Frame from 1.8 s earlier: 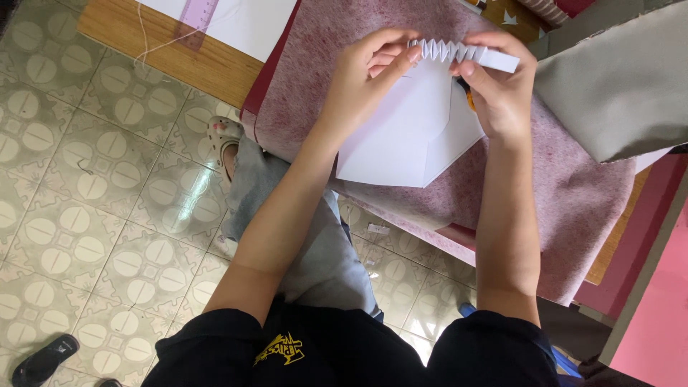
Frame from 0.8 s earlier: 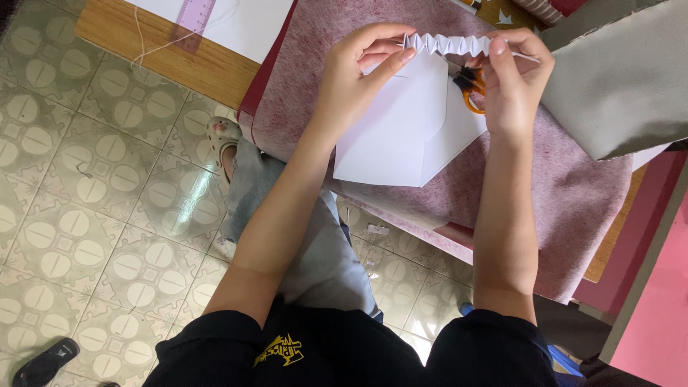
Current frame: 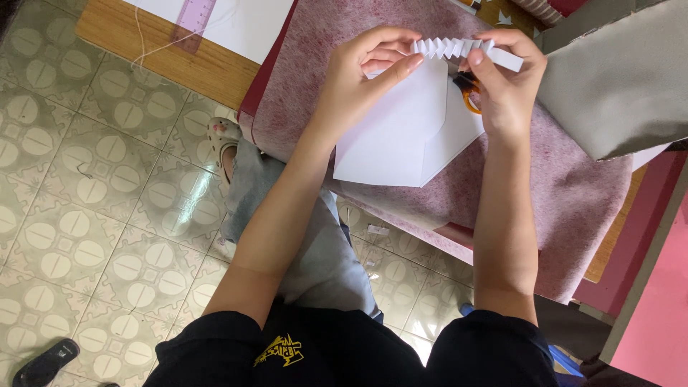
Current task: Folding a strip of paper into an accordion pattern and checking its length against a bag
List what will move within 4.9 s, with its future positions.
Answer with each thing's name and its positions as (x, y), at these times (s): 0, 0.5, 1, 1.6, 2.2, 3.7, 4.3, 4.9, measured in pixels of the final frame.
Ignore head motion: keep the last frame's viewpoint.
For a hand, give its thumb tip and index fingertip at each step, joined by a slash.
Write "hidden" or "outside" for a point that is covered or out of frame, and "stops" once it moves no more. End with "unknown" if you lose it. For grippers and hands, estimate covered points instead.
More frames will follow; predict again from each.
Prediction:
white accordion-folded paper strip: (451, 48) (438, 43) (435, 53) (433, 51) (434, 54) (445, 52) (443, 48) (447, 46)
left hand: (420, 62)/(420, 40) (405, 44)/(406, 23) (409, 48)/(412, 38) (421, 66)/(423, 44) (416, 53)/(419, 41) (409, 54)/(412, 41) (400, 49)/(403, 25) (399, 48)/(404, 24)
right hand: (471, 49)/(479, 39) (440, 65)/(472, 31) (430, 62)/(447, 48) (443, 60)/(449, 39) (438, 62)/(446, 50) (452, 65)/(468, 47) (467, 57)/(477, 46) (473, 53)/(483, 44)

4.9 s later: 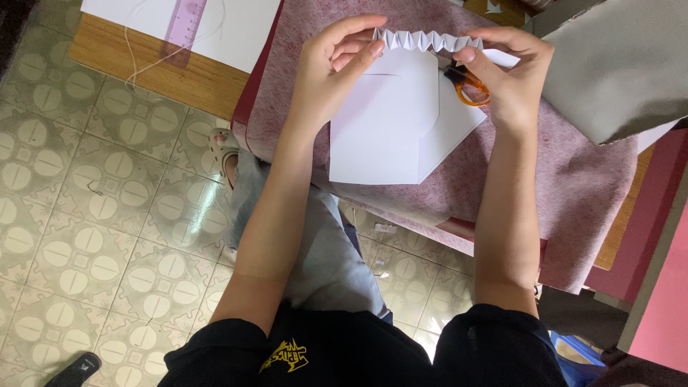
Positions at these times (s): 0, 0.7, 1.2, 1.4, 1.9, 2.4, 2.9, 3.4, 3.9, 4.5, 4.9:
white accordion-folded paper strip: (430, 41) (432, 49) (434, 48) (428, 49) (424, 61) (421, 66) (422, 50) (425, 54) (422, 60) stops
left hand: (381, 47)/(384, 23) (403, 59)/(407, 39) (410, 63)/(409, 43) (411, 62)/(410, 41) (417, 66)/(423, 49) (415, 67)/(425, 57) (415, 58)/(420, 49) (412, 55)/(424, 40) (413, 58)/(429, 55) (413, 55)/(432, 55) (421, 64)/(428, 59)
right hand: (458, 46)/(467, 36) (438, 64)/(452, 37) (441, 54)/(454, 29) (430, 59)/(440, 34) (415, 76)/(423, 48) (410, 76)/(415, 48) (405, 64)/(422, 26) (418, 55)/(416, 38) (409, 64)/(412, 43) (412, 64)/(418, 53) (416, 65)/(422, 49)

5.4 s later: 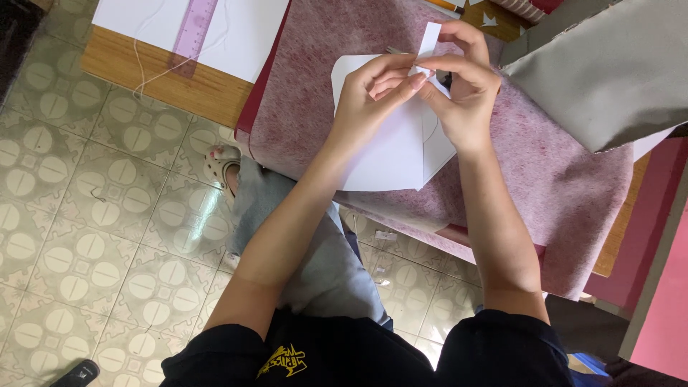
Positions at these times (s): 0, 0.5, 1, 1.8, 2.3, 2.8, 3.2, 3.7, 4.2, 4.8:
left hand: (423, 80)/(426, 62) (422, 79)/(420, 73) (408, 65)/(426, 82) (407, 68)/(419, 55) (411, 71)/(421, 55) (415, 72)/(421, 54) (414, 74)/(418, 53) (412, 76)/(416, 53) (412, 75)/(419, 52) (417, 76)/(424, 56)
right hand: (413, 76)/(419, 61) (413, 77)/(445, 23) (407, 79)/(417, 73) (420, 77)/(419, 45) (418, 81)/(424, 50) (415, 82)/(423, 48) (412, 85)/(422, 48) (413, 79)/(422, 46) (417, 76)/(423, 45) (420, 77)/(428, 47)

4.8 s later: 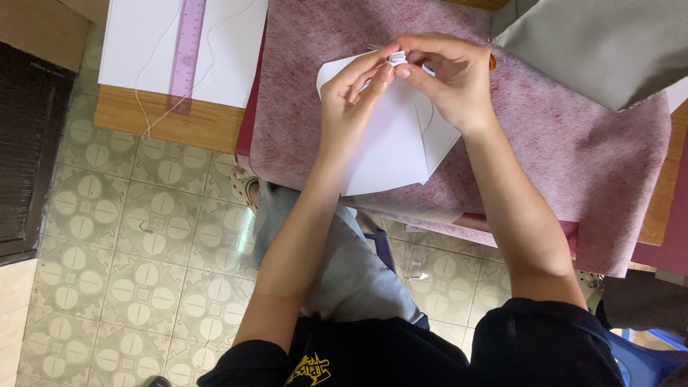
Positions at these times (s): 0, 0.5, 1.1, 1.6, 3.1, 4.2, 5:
left hand: (389, 72)/(395, 50) (378, 66)/(381, 42) (381, 66)/(389, 48) (403, 83)/(402, 53) (386, 73)/(397, 57) (390, 76)/(397, 49) (386, 73)/(393, 47)
right hand: (397, 70)/(399, 39) (386, 78)/(386, 48) (389, 70)/(391, 70) (402, 72)/(397, 81) (393, 77)/(391, 69) (396, 71)/(400, 70) (393, 72)/(391, 62)

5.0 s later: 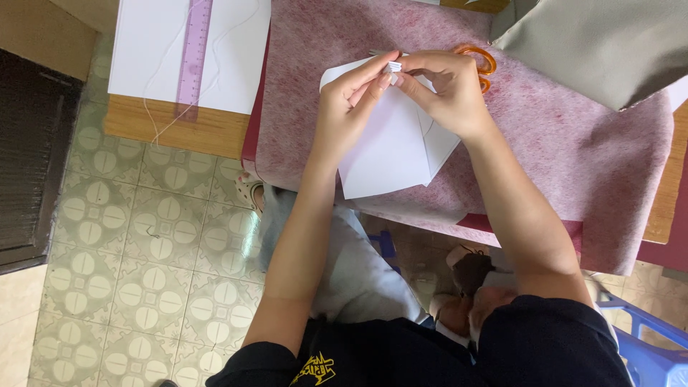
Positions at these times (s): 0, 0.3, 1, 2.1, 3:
white accordion-folded paper strip: (393, 69) (389, 70) (398, 78) (398, 78) (399, 88)
left hand: (388, 80)/(394, 54) (380, 77)/(391, 53) (404, 93)/(403, 62) (401, 90)/(404, 62) (404, 95)/(407, 72)
right hand: (394, 78)/(392, 68) (393, 84)/(387, 67) (402, 75)/(397, 82) (402, 78)/(391, 79) (408, 86)/(391, 84)

